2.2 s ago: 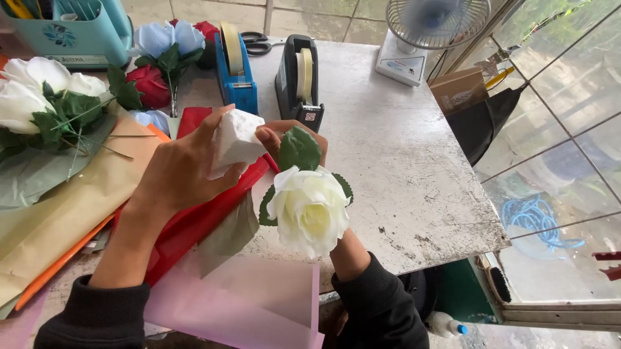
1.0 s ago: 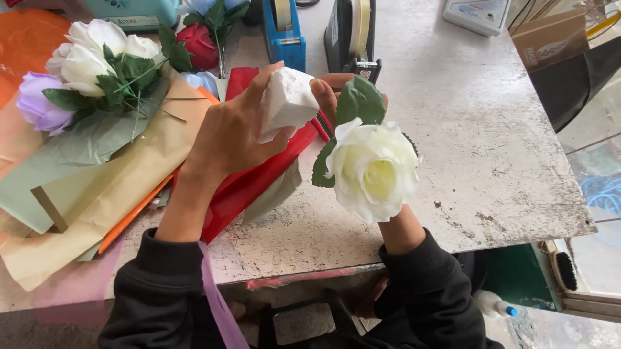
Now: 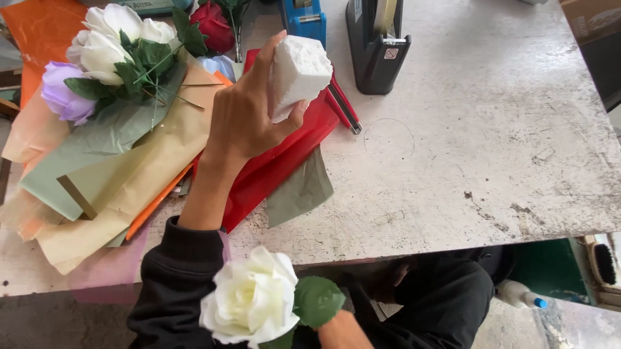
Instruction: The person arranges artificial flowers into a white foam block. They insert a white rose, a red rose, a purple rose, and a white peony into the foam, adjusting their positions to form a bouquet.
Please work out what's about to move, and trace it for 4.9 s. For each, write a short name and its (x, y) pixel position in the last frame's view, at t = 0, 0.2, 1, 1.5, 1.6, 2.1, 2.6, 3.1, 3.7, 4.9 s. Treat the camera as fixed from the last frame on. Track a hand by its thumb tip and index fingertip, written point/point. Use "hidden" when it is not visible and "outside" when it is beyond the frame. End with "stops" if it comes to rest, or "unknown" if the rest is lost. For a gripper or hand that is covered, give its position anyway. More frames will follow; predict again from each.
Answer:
white foam block: (299, 75) (299, 76) (244, 44) (172, 30) (173, 31) (211, 34) (281, 59) (309, 80) (316, 90) (322, 89)
white rose with stem: (254, 299) (289, 293) (534, 252) outside outside outside (384, 15) (545, 47) (536, 40) (458, 15)
translucent pink wrapping sheet: hidden hidden (338, 264) (296, 72) (276, 69) (265, 47) stops
left hand: (302, 103)/(278, 38) (304, 105)/(278, 40) (264, 76)/(211, 13) (202, 50)/(123, 15) (207, 56)/(119, 21) (238, 57)/(169, 14) (295, 92)/(255, 35) (311, 111)/(288, 58) (314, 114)/(299, 66) (325, 118)/(307, 61)

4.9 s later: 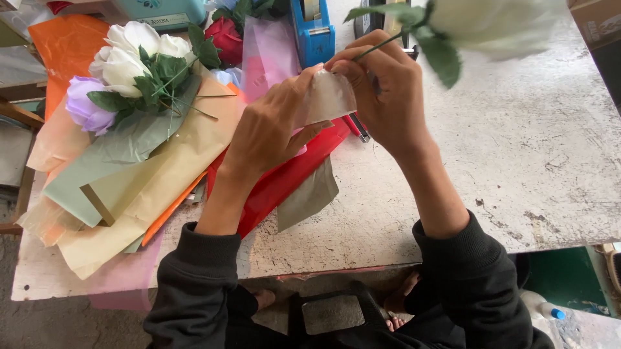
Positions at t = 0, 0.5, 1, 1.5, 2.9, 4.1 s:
white foam block: (328, 97) (326, 91) (327, 95) (332, 96) (344, 126) (340, 125)
white rose with stem: (461, 24) (447, 24) (411, 30) (409, 23) outside outside
left hand: (332, 126)/(313, 71) (328, 120)/(309, 66) (329, 124)/(310, 70) (330, 124)/(310, 70) (346, 155)/(331, 90) (343, 158)/(327, 88)
right hand: (341, 56)/(329, 66) (347, 60)/(342, 58) (334, 62)/(340, 72) (340, 59)/(345, 71) (334, 72)/(330, 69) (334, 70)/(327, 71)

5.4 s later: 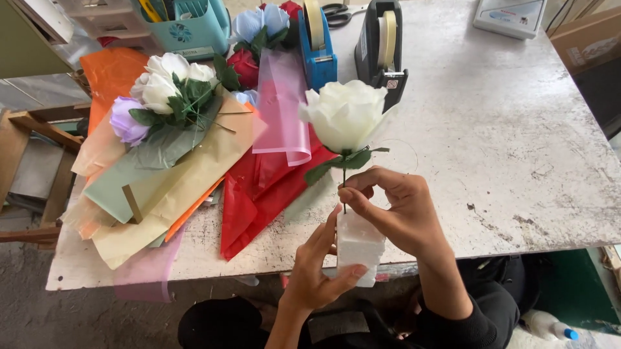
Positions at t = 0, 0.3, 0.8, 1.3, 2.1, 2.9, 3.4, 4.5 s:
white foam block: (359, 247) (365, 250) (362, 238) (363, 230) (354, 182) (346, 184) (354, 195) (369, 277)
white rose with stem: (345, 128) (367, 142) (360, 138) (350, 121) (300, 108) (295, 94) (341, 108) (361, 161)
left hand: (363, 266)/(339, 209) (367, 268)/(347, 211) (365, 262)/(343, 209) (375, 258)/(338, 203) (371, 257)/(360, 230) (366, 219)/(333, 167) (368, 221)/(341, 168) (380, 303)/(348, 236)
right hand: (344, 194)/(343, 196) (353, 201)/(354, 198) (360, 197)/(352, 188) (383, 242)/(355, 180) (346, 164)/(364, 140) (356, 184)/(359, 155) (342, 171)/(341, 162) (349, 237)/(351, 229)

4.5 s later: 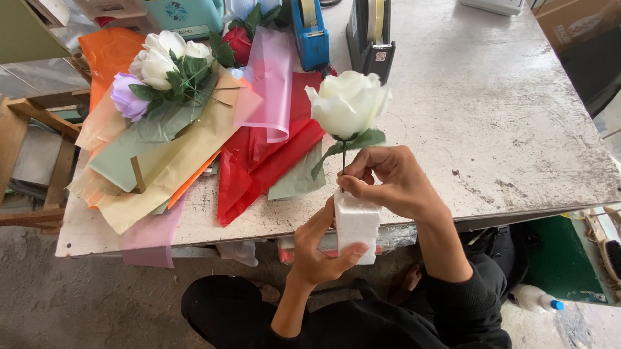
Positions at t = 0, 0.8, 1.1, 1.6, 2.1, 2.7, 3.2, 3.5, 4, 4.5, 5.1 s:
white foam block: (357, 227) (351, 162) (326, 136) (317, 138) (312, 134) stops
white rose with stem: (347, 116) (370, 45) (299, 39) (300, 74) stops
red rose with stem: (233, 46) (233, 46) (233, 46) (233, 46) (233, 46) (233, 46) (215, 40) (221, 4) (369, 71) (383, 33) (333, 70)
purple rose with stem: (133, 96) (133, 96) (133, 96) (133, 96) (133, 96) (133, 96) (133, 96) (133, 96) (133, 96) (133, 96) (116, 75)
left hand: (366, 247)/(338, 189) (339, 220)/(305, 172) (298, 204)/(292, 183) (311, 197)/(308, 184) (249, 160)/(250, 149) (178, 80)/(169, 61) (162, 77)/(170, 76) (208, 105)/(208, 100) (317, 150)/(318, 138) (128, 95)/(126, 82) (112, 87)/(96, 82)
right hand: (337, 186)/(339, 180) (349, 159)/(356, 125) (322, 130)/(332, 97) (314, 117)/(323, 108) (333, 102)/(329, 104) (335, 98)/(330, 100) (334, 99)/(328, 104) (344, 101)/(330, 107) (324, 123)/(322, 133) (355, 93)/(352, 102) (341, 107)/(353, 119)

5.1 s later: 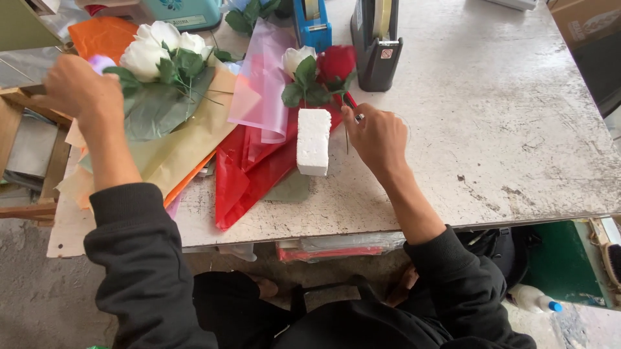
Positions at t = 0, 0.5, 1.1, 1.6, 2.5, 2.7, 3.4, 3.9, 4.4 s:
white foam block: (313, 142) (313, 142) (313, 142) (313, 142) (328, 142) (310, 129) stops
white rose with stem: (302, 72) (302, 72) (302, 72) (302, 72) (295, 39) (234, 34) (282, 50) (285, 50) (288, 50)
red rose with stem: (337, 71) (350, 72) stops
purple rose with stem: (107, 71) hidden (341, 159) (432, 48) (545, 84) (550, 99) (541, 77) (438, 21) (347, 43)
left hand: (104, 82)/(87, 77) (41, 48)/(38, 33) (340, 187)/(353, 194) (329, 145)/(232, 143) (349, 149)/(295, 120) (338, 149)/(282, 118) (334, 145)/(294, 113) (327, 148)/(294, 113) (327, 148)/(295, 112)
right hand: (344, 109)/(356, 121) (356, 102)/(356, 109) (346, 147)/(359, 129) (394, 119)/(382, 108) (446, 98)/(454, 75) (445, 102)/(436, 85) (377, 87)/(372, 76) (333, 74)/(323, 59) (333, 71)/(322, 54)

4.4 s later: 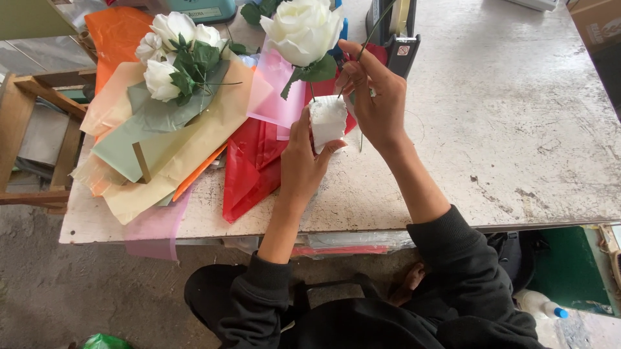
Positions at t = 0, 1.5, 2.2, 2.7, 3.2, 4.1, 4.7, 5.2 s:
white foam block: (328, 122) (329, 121) (329, 122) (328, 121) (334, 121) (321, 133) (329, 137) (331, 139)
white rose with stem: (305, 42) (306, 41) (304, 45) (300, 44) (286, 42) hidden hidden hidden
purple rose with stem: (374, 31) (389, 15) (377, 22) (378, 39) (334, 40) (338, 47) (359, 46) (367, 44)
left hand: (341, 141)/(309, 105) (342, 141)/(309, 104) (343, 142)/(309, 105) (343, 142)/(307, 104) (346, 142)/(312, 103) (319, 134)/(318, 104) (325, 139)/(329, 112) (328, 138)/(335, 116)
right hand: (352, 63)/(341, 45) (340, 74)/(341, 73) (337, 80)/(337, 79) (333, 90)/(334, 90) (337, 78)/(335, 79) (336, 79)/(335, 86) (356, 59)/(352, 66) (365, 56)/(360, 59)

